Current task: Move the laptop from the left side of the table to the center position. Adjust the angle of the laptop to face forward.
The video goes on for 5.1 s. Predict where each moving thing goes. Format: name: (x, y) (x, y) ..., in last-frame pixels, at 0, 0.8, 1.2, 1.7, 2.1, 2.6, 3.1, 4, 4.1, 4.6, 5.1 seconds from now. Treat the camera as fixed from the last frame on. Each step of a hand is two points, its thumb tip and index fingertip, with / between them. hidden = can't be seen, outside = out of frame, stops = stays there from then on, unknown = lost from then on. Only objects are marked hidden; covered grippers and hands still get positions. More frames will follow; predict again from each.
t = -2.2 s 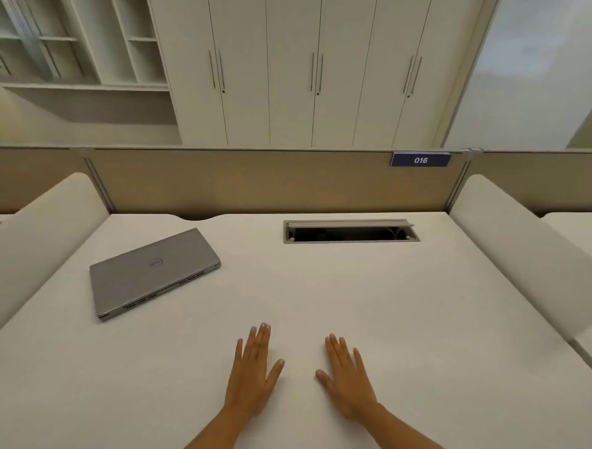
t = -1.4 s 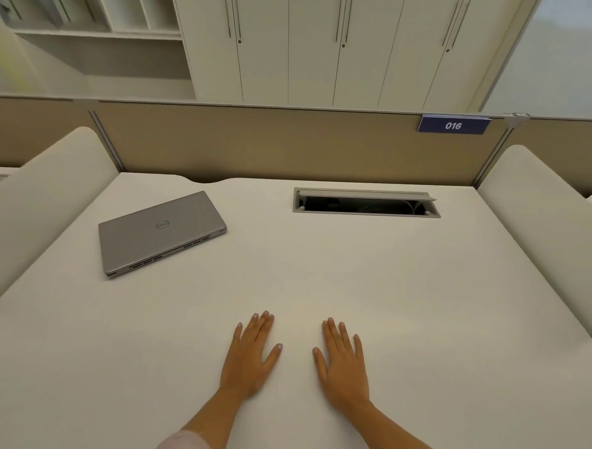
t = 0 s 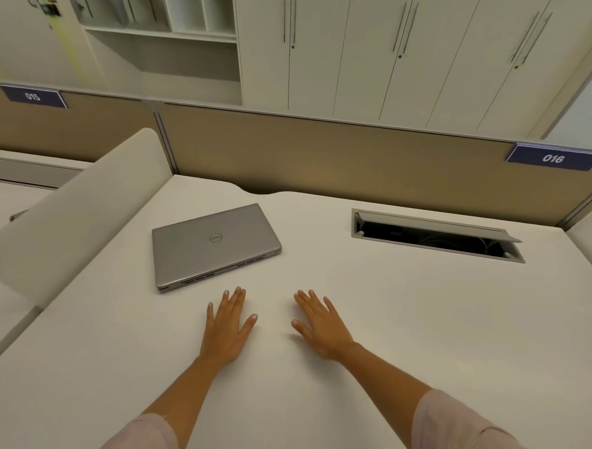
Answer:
silver Dell laptop: (216, 240) (216, 240) (215, 239) (220, 241) (234, 259) (285, 283) (330, 312) (351, 329) stops
left hand: (252, 314)/(240, 289) (194, 265)/(152, 266) (188, 247)/(157, 266) (185, 253)/(169, 277) (195, 270)/(182, 299) (241, 280)/(225, 305) (286, 301)/(261, 325) (302, 309)/(278, 332) (299, 308)/(277, 331) (298, 311)/(274, 334) (287, 340)/(271, 378)
right hand: (295, 319)/(298, 293) (261, 260)/(273, 242) (256, 245)/(272, 238) (271, 240)/(280, 242) (283, 258)/(298, 259) (337, 306)/(365, 312) (385, 351)/(418, 368) (408, 388)/(448, 405) (408, 390)/(444, 407) (414, 390)/(437, 406) (400, 320)/(416, 301)

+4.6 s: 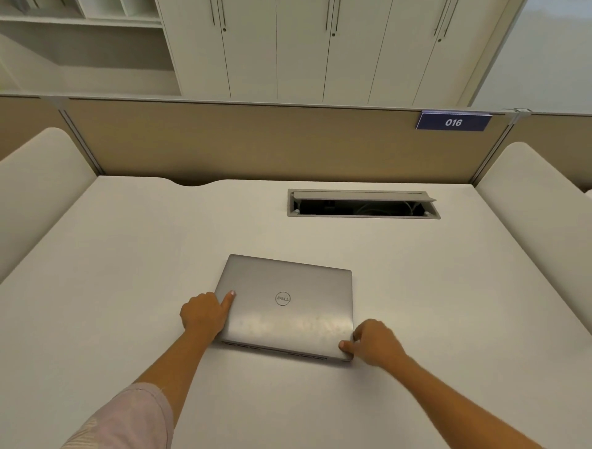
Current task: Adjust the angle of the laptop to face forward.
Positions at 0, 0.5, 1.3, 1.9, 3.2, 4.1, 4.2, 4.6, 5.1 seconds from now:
silver Dell laptop: (283, 300) (282, 300) (288, 296) (286, 300) (286, 300) (300, 291) stops
left hand: (233, 292)/(211, 317) (223, 320)/(211, 358) (254, 293)/(236, 305) (276, 280)/(249, 272) (247, 360)/(230, 390) (251, 279)/(231, 291) (255, 272)/(235, 284) (269, 297)/(237, 271) (255, 344)/(227, 308)
right hand: (340, 343)/(361, 352) (327, 284)/(344, 265) (333, 312)/(362, 306) (310, 348)/(338, 368) (315, 252)/(322, 245) (366, 293)/(378, 304) (367, 300)/(379, 309) (367, 313)/(375, 318) (343, 335)/(358, 297)

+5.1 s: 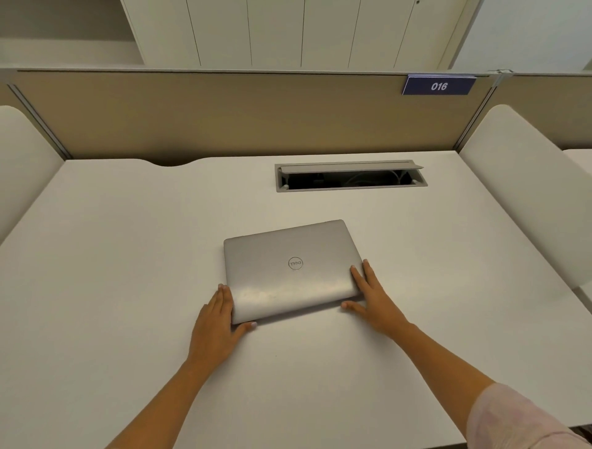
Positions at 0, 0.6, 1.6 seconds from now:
left hand: (258, 319)/(225, 287) (252, 306)/(225, 275) (269, 328)/(253, 296)
right hand: (342, 303)/(354, 266) (341, 296)/(354, 269) (333, 320)/(342, 285)

